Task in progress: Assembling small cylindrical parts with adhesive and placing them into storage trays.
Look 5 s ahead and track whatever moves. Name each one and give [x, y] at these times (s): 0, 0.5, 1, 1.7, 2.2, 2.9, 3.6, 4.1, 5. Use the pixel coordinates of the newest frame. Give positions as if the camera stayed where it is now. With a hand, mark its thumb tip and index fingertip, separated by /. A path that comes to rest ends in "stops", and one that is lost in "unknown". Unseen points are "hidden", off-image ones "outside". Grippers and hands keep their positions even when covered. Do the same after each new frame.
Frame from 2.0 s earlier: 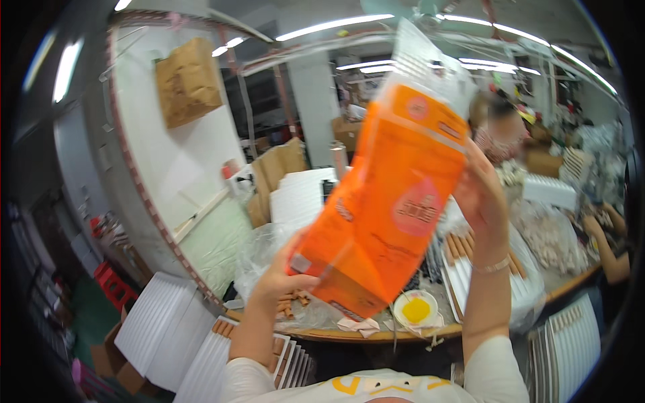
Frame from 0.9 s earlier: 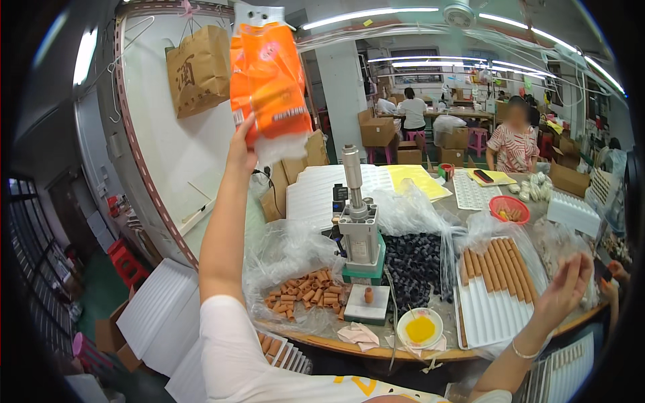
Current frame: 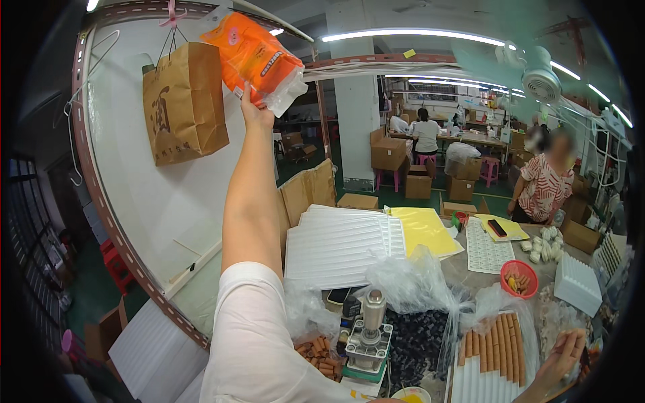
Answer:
orange tissue pack: [256, 58] [252, 62] [250, 66] [250, 65] [250, 68] [250, 68] [247, 99] [249, 154] hidden
left hand: [246, 83]/[252, 78] [241, 87]/[248, 84] [240, 94]/[249, 91] [238, 94]/[248, 90] [238, 96]/[247, 92] [237, 96]/[247, 91] [248, 132]/[236, 140] [246, 202]/[247, 207] unknown
right hand: [577, 332]/[570, 337] [576, 312]/[570, 320] [569, 306]/[563, 315] [565, 294]/[560, 299] [564, 289]/[557, 295] [565, 286]/[560, 290] [567, 320]/[561, 327] [544, 400]/outside outside

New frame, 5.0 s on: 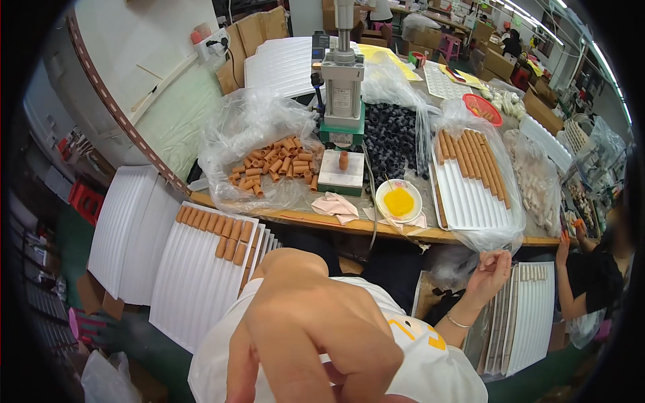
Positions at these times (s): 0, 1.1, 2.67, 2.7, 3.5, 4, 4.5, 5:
crumpled pink tissue: [336, 208] [336, 208] [337, 207] [335, 207] [334, 210] [336, 203] [330, 187] [330, 187]
short brown tube: hidden hidden hidden hidden hidden hidden [246, 169] [301, 181]
left hand: outside [242, 166]/[237, 153] [333, 223]/[339, 209] [334, 225]/[341, 209] [332, 222]/[329, 220] [330, 224]/[330, 220] [253, 171]/[248, 166] [295, 179]/[300, 175]
right hand: [506, 252]/[498, 257] [431, 220]/[427, 225] [341, 224]/[340, 221] [340, 223]/[338, 220] [336, 229]/[333, 221] [338, 224]/[338, 218] [421, 190]/[423, 190] [404, 172]/[406, 175]

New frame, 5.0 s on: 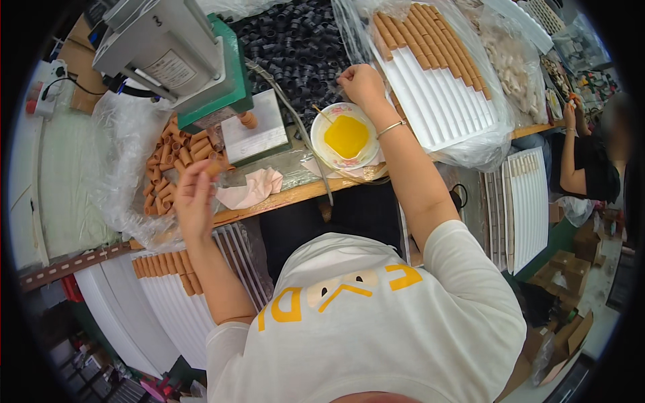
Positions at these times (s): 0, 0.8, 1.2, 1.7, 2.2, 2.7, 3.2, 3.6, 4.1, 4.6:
two-section brown cylinder: [248, 119] [248, 119] [248, 119] [248, 119] [248, 119] [248, 119] [248, 119] [240, 122] [275, 196] [286, 178]
short brown tube: [212, 168] [303, 156] [302, 152] [311, 151] [295, 142] [267, 142] [260, 168] [261, 117] [248, 125] [248, 125]
black plastic sleeve: [342, 81] [339, 135] [338, 137] [327, 144] [307, 136] [281, 135] hidden hidden hidden hidden
brown cylindrical cap: hidden hidden hidden hidden [401, 56] [347, 92] [279, 163] [260, 110] [242, 118] [242, 118]
left hand: [204, 173]/[206, 161] [287, 154]/[301, 147] [287, 151]/[296, 143] [297, 150]/[306, 141] [283, 143]/[289, 135] [256, 147]/[258, 137] [265, 171]/[261, 159] [245, 123]/[230, 109] [277, 197]/[265, 153] [297, 183]/[271, 155]
right hand: [340, 81]/[344, 83] [349, 144]/[351, 137] [349, 143]/[346, 140] [343, 153]/[344, 147] [392, 57]/[399, 54] [355, 105]/[358, 94] [293, 166]/[281, 153] [263, 125]/[266, 105] [285, 188]/[278, 168] [297, 176]/[299, 165]

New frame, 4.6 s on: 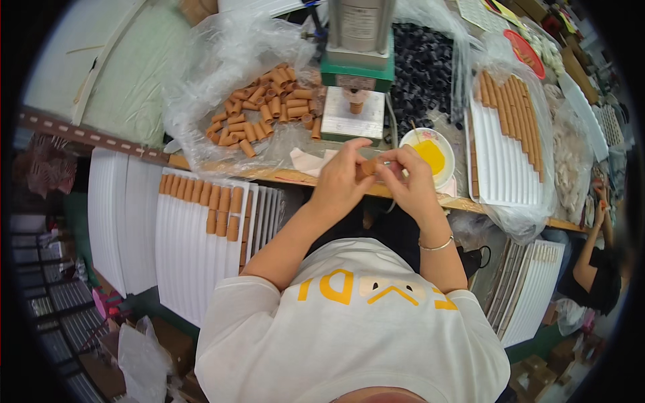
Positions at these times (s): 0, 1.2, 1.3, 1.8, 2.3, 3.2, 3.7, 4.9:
two-section brown cylinder: [369, 167] [320, 137] [325, 141] [347, 165] [351, 164] [303, 150] [248, 71] [271, 109]
short brown tube: hidden [340, 127] [344, 131] [365, 151] [370, 150] [311, 126] [250, 51] [275, 86]
black plastic sleeve: hidden hidden hidden hidden [454, 168] [435, 155] [433, 151] [420, 144]
left hand: [373, 177]/[365, 142] [343, 140]/[338, 118] [346, 144]/[342, 120] [355, 146]/[360, 140] [353, 142]/[363, 142] [300, 130]/[308, 125] [238, 54]/[249, 50] [262, 92]/[270, 87]
right hand: [379, 170]/[383, 162] [447, 117]/[447, 109] [453, 122]/[453, 114] [463, 138]/[464, 132] [455, 172]/[455, 165] [440, 161]/[443, 157] [438, 157]/[441, 157] [427, 148]/[425, 146]

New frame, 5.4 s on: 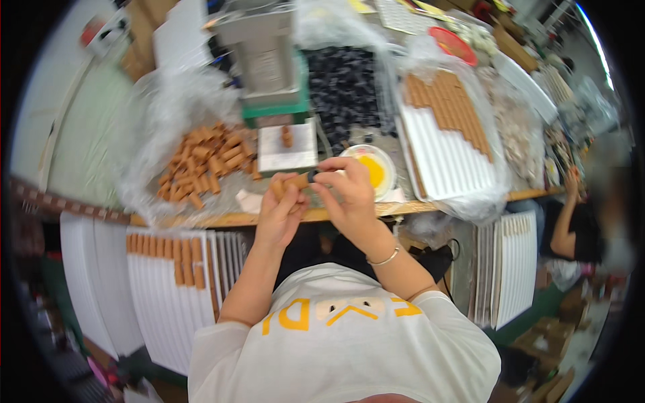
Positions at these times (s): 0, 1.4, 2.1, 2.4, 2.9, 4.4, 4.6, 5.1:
two-section brown cylinder: [278, 189] [264, 197] [249, 161] [271, 210] hidden [112, 230] [67, 318] [85, 338]
short brown tube: [287, 141] [287, 141] [257, 153] [291, 211] [308, 217] [116, 242] [75, 331] [94, 347]
brown cylindrical cap: [286, 132] [286, 132] [251, 146] [292, 202] hidden hidden [73, 317] [90, 338]
short brown tube: [296, 181] [286, 191] [295, 141] [284, 144] stops
brown cylindrical cap: hidden [306, 193] [296, 130] [282, 135] stops
short brown tube: hidden hidden hidden hidden hidden [120, 208] [54, 306] [77, 339]
left hand: [292, 187]/[293, 176] [287, 196]/[276, 185] [264, 161]/[246, 153] [292, 218]/[280, 206] [234, 200]/[223, 182] [120, 214]/[112, 212] [60, 320]/[57, 315] [80, 348]/[81, 340]
right hand: [316, 188]/[319, 180] [316, 204]/[304, 183] [297, 148]/[300, 134] [304, 209]/[298, 182] [290, 217]/[287, 194] [275, 190]/[276, 188] [257, 207]/[258, 205] [251, 230]/[253, 226]

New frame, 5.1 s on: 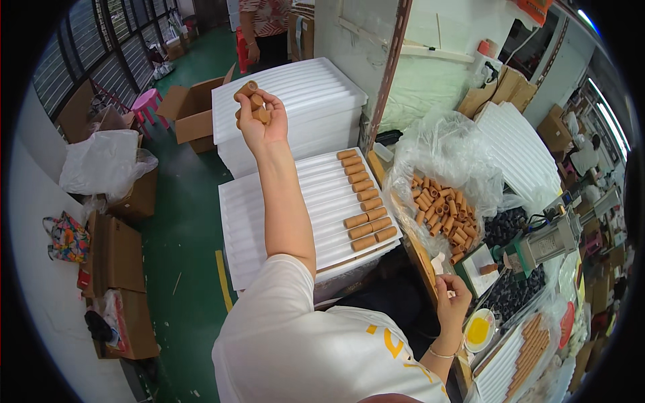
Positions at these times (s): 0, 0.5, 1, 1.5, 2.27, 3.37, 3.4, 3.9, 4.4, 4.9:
two-section brown cylinder: [250, 105] [243, 108] [301, 119] [429, 203] [459, 282] [467, 294] [466, 294] [482, 284] [473, 276] [471, 249]
short brown tube: [247, 119] [238, 122] [297, 131] [426, 207] [462, 280] [471, 295] [470, 294] [484, 286] [474, 278] hidden
brown cylindrical cap: [262, 116] [253, 120] [309, 137] [433, 226] [462, 294] [469, 310] [469, 310] [487, 296] [477, 283] hidden
short brown tube: [485, 270] [485, 270] [485, 270] [485, 270] [485, 270] [485, 270] [485, 270] [485, 270] [485, 270] [475, 257]
brown cylindrical cap: [493, 267] [493, 267] [493, 267] [493, 267] [493, 267] [493, 267] [493, 267] [493, 267] [493, 267] [482, 255]
short brown tube: [246, 92] [236, 93] [297, 101] [439, 204] [466, 288] [473, 297] [473, 296] [488, 296] [478, 286] [475, 274]
black plastic sleeve: hidden hidden hidden hidden [475, 326] [471, 307] [471, 307] [488, 309] hidden hidden
brown cylindrical cap: hidden hidden hidden [519, 390] [519, 390] [505, 400] [503, 400] [515, 353] [487, 295] [489, 271]
left hand: [236, 95]/[244, 98] [229, 101]/[234, 104] [287, 108]/[293, 106] [431, 200]/[438, 193] [465, 282]/[466, 281] [472, 294]/[473, 294] [472, 294]/[473, 294] [486, 297]/[486, 284] [474, 290]/[477, 278] [475, 260]/[480, 244]
right hand: [439, 280]/[439, 279] [433, 284]/[434, 283] [441, 295]/[444, 292] [500, 331]/[501, 330] [473, 332]/[475, 332] [496, 399]/outside [494, 399]/outside [499, 356]/[506, 353] [465, 300]/[475, 293] [475, 273]/[483, 273]

